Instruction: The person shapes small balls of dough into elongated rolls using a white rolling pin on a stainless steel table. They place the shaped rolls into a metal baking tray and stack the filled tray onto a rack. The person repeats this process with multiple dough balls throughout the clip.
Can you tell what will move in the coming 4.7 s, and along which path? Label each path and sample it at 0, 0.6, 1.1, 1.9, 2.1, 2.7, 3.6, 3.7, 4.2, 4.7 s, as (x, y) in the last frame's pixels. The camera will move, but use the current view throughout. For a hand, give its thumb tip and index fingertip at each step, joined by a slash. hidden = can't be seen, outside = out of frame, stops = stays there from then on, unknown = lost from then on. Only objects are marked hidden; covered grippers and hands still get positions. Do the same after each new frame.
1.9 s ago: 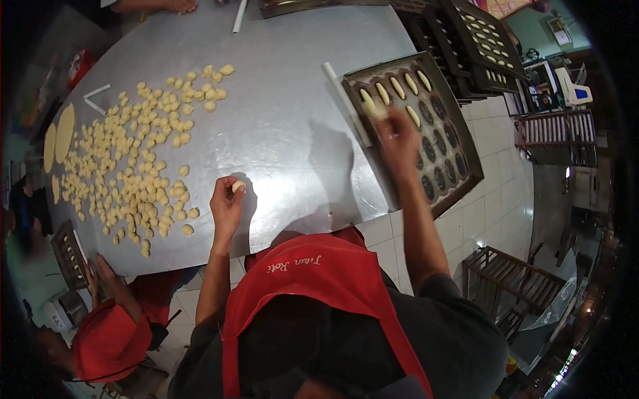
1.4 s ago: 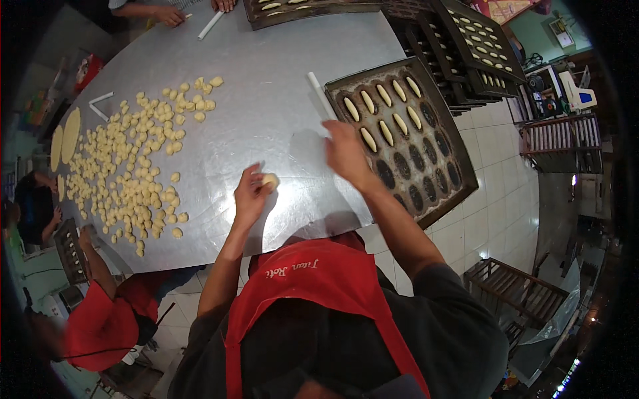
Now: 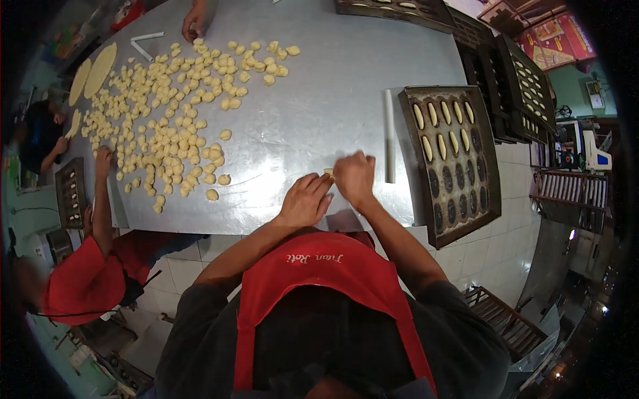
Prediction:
white rolling pin: (389, 136) (389, 136) (389, 136) (377, 171) (360, 153) (393, 150) (393, 150) (393, 150) (393, 150) (366, 173)
small dough piece: (329, 173) (407, 140) (469, 116) (478, 142) stops
small dough piece: hidden hidden (287, 164) (341, 165) (337, 161) (340, 163) (334, 179) (333, 181) (434, 183) (436, 182)
small dough piece: hidden hidden hidden hidden hidden hidden (257, 110) (270, 124) (306, 157) (343, 163)
left hand: (327, 198)/(330, 181) (214, 100)/(208, 99) (289, 160)/(283, 148) (333, 181)/(338, 156) (326, 133)/(323, 104) (339, 171)/(336, 148) (261, 113)/(255, 105) (273, 126)/(266, 118) (310, 158)/(309, 149) (336, 173)/(341, 149)
right hand: (339, 173)/(340, 172) (308, 168)/(318, 146) (469, 125)/(475, 122) (363, 169)/(362, 157) (343, 152)/(343, 133) (347, 167)/(344, 147) (315, 174)/(323, 154) (328, 188)/(335, 168) (435, 195)/(439, 186) (362, 177)/(362, 164)

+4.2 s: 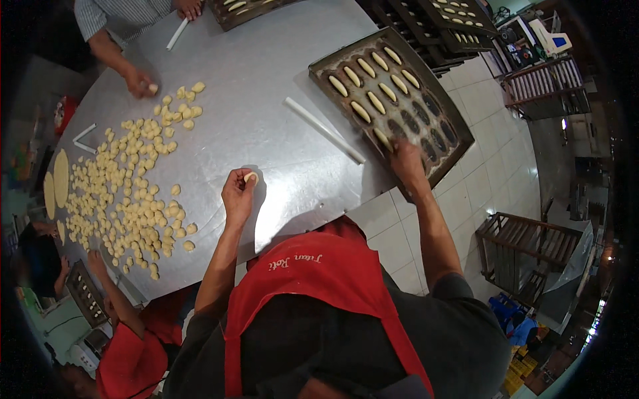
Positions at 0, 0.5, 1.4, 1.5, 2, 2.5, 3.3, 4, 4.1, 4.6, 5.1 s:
white rolling pin: (326, 130) (306, 167) (315, 112) (315, 112) (315, 112) (315, 112) (316, 158) (318, 119) stops
small dough piece: (251, 178) (283, 167) (288, 174) (286, 176) (301, 163) (317, 149) (398, 129) stops
small dough piece: hidden hidden hidden hidden hidden (223, 182) (289, 171) (292, 171) (291, 175) (290, 179) (289, 184)
left hand: (254, 177)/(250, 170) (281, 179)/(273, 156) (295, 204)/(288, 181) (293, 204)/(287, 186) (171, 152)/(167, 145) (226, 180)/(221, 176) (286, 183)/(278, 160) (290, 180)/(281, 160) (290, 181)/(281, 160) (225, 187)/(216, 178) (216, 185)/(207, 182)
right hand: (391, 151)/(390, 141) (308, 171)/(303, 159) (307, 189)/(293, 175) (304, 180)/(294, 174) (261, 167)/(266, 137) (330, 156)/(327, 145) (311, 162)/(306, 152) (302, 163)/(292, 147) (298, 176)/(287, 157) (273, 194)/(273, 164) (284, 190)/(282, 170)

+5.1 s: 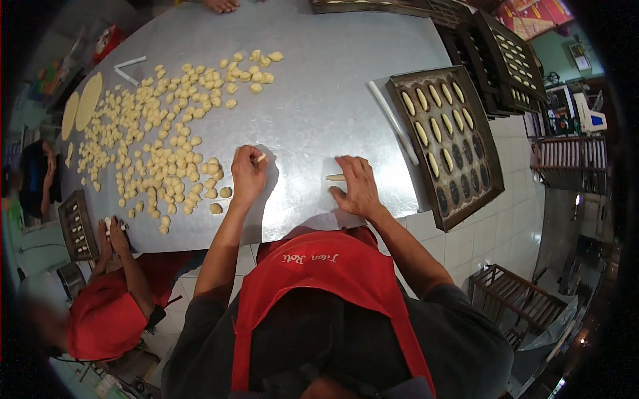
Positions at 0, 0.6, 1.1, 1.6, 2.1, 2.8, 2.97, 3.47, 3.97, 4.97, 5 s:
white rolling pin: (393, 122) (393, 122) (371, 164) (340, 172) (382, 126) (382, 126) (382, 126) (382, 126) (366, 141) (379, 124) (379, 124)
small dough piece: (336, 178) (458, 155) stops
small dough piece: (261, 158) (312, 157) (340, 165) (335, 159) (337, 168) (335, 174) (335, 176) (483, 145) (468, 149) stops
small dough piece: hidden hidden hidden hidden hidden (257, 91) (248, 106) (283, 159) (343, 163) (338, 169) (338, 169)
left hand: (264, 156)/(256, 150) (313, 158)/(310, 147) (334, 177)/(333, 152) (335, 198)/(333, 169) (336, 199)/(335, 179) (261, 93)/(256, 87) (248, 108)/(245, 102) (279, 158)/(277, 150) (333, 179)/(334, 160) (333, 197)/(332, 175) (332, 201)/(333, 180)
right hand: (331, 182)/(335, 163) (456, 166)/(465, 154) (361, 169)/(360, 157) (352, 179)/(353, 166) (352, 181)/(342, 173) (314, 170)/(321, 146) (340, 182)/(338, 169) (474, 160)/(479, 151) (365, 152)/(367, 141) (346, 183)/(337, 172) (346, 185)/(338, 175)

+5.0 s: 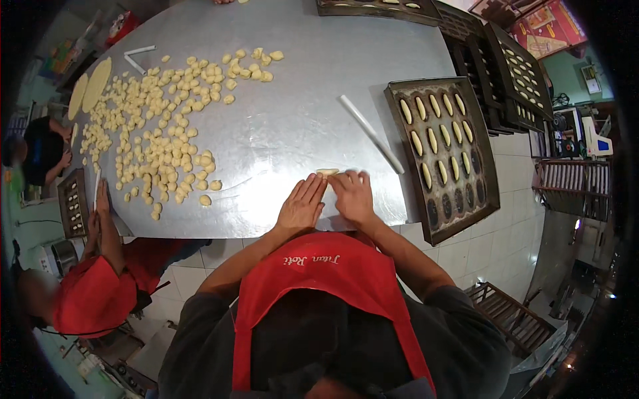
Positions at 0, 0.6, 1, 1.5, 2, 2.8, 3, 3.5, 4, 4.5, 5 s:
white rolling pin: (371, 134) (371, 134) (371, 134) (371, 134) (354, 153) (382, 150) stops
small dough piece: (327, 172) (335, 170) (341, 170) (478, 163) stops
small dough piece: hidden hidden (271, 122) (273, 163) (327, 171) (328, 173) (327, 181) (342, 182) (358, 182) (374, 183) (436, 213)
small dough piece: hidden hidden hidden hidden hidden hidden hidden hidden hidden (272, 143) (328, 164)
left hand: (321, 203)/(323, 183) (267, 83)/(270, 74) (274, 123)/(274, 113) (274, 160)/(272, 152) (322, 190)/(322, 167) (327, 184)/(325, 161) (323, 198)/(323, 173) (316, 202)/(319, 191) (249, 80)/(250, 69) (276, 144)/(272, 135) (325, 164)/(324, 150)
right hand: (337, 189)/(330, 178) (304, 156)/(315, 135) (344, 178)/(345, 170) (477, 175)/(485, 166) (360, 164)/(361, 154) (347, 170)/(348, 151) (338, 196)/(332, 175) (321, 173)/(322, 165) (303, 163)/(315, 141) (378, 194)/(385, 184) (389, 173)/(398, 158)

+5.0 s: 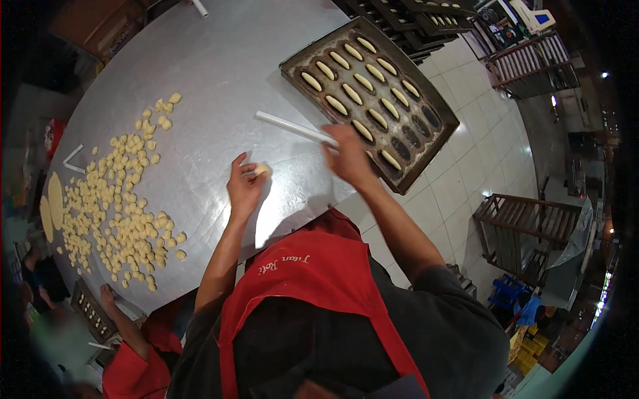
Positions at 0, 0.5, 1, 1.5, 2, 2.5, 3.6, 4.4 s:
white rolling pin: (301, 130) (274, 159) (304, 134) (304, 134) (304, 134) (304, 134) (277, 185) (301, 112)
small dough piece: (262, 170) (264, 170) (273, 170) (305, 155) (340, 138) (375, 123) (404, 144) (404, 144)
small dough piece: hidden hidden hidden hidden (171, 120) (199, 188) (265, 173) hidden
left hand: (262, 171)/(254, 159) (247, 156)/(229, 133) (272, 176)/(264, 159) (259, 192)/(255, 184) (178, 120)/(174, 123) (199, 186)/(194, 180) (263, 190)/(247, 165) (254, 195)/(250, 187)
right hand: (323, 147)/(324, 130) (269, 160)/(263, 141) (283, 161)/(278, 147) (252, 162)/(252, 145) (247, 190)/(249, 166) (379, 138)/(388, 126) (283, 196)/(280, 177) (249, 172)/(247, 153)

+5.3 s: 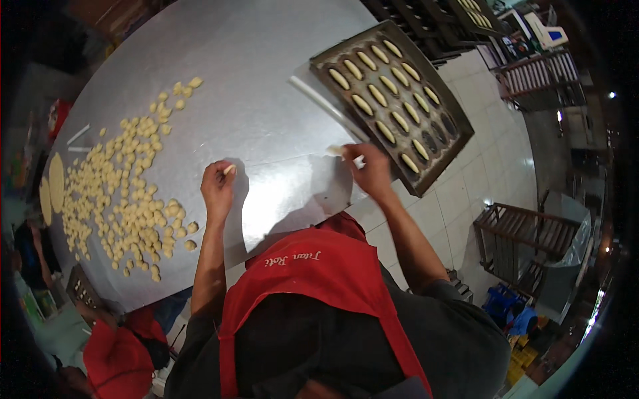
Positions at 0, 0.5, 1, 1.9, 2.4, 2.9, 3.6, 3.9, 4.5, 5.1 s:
white rolling pin: (327, 108) (327, 108) (299, 161) (320, 115) (320, 115) (320, 115) (320, 115) (314, 149) (305, 157) (332, 124)
small dough piece: (336, 151) (432, 139) stops
small dough piece: (229, 170) (270, 164) (284, 165) (289, 173) (289, 172) (289, 171) (441, 132) stops
small dough piece: hidden hidden hidden hidden hidden (221, 160) (267, 166) (284, 168) (282, 167) hidden
left hand: (231, 169)/(228, 164) (272, 166)/(263, 151) (270, 158)/(253, 135) (296, 203)/(291, 185) (177, 141)/(169, 141) (224, 158)/(222, 158) (272, 168)/(261, 154) (287, 184)/(276, 161) (298, 207)/(289, 183) (279, 189)/(275, 178)
right hand: (347, 155)/(347, 147) (381, 134)/(381, 120) (297, 165)/(288, 153) (307, 184)/(294, 173) (259, 174)/(261, 141) (301, 177)/(299, 168) (362, 128)/(360, 109) (311, 156)/(306, 141) (309, 168)/(308, 152) (271, 165)/(266, 146)

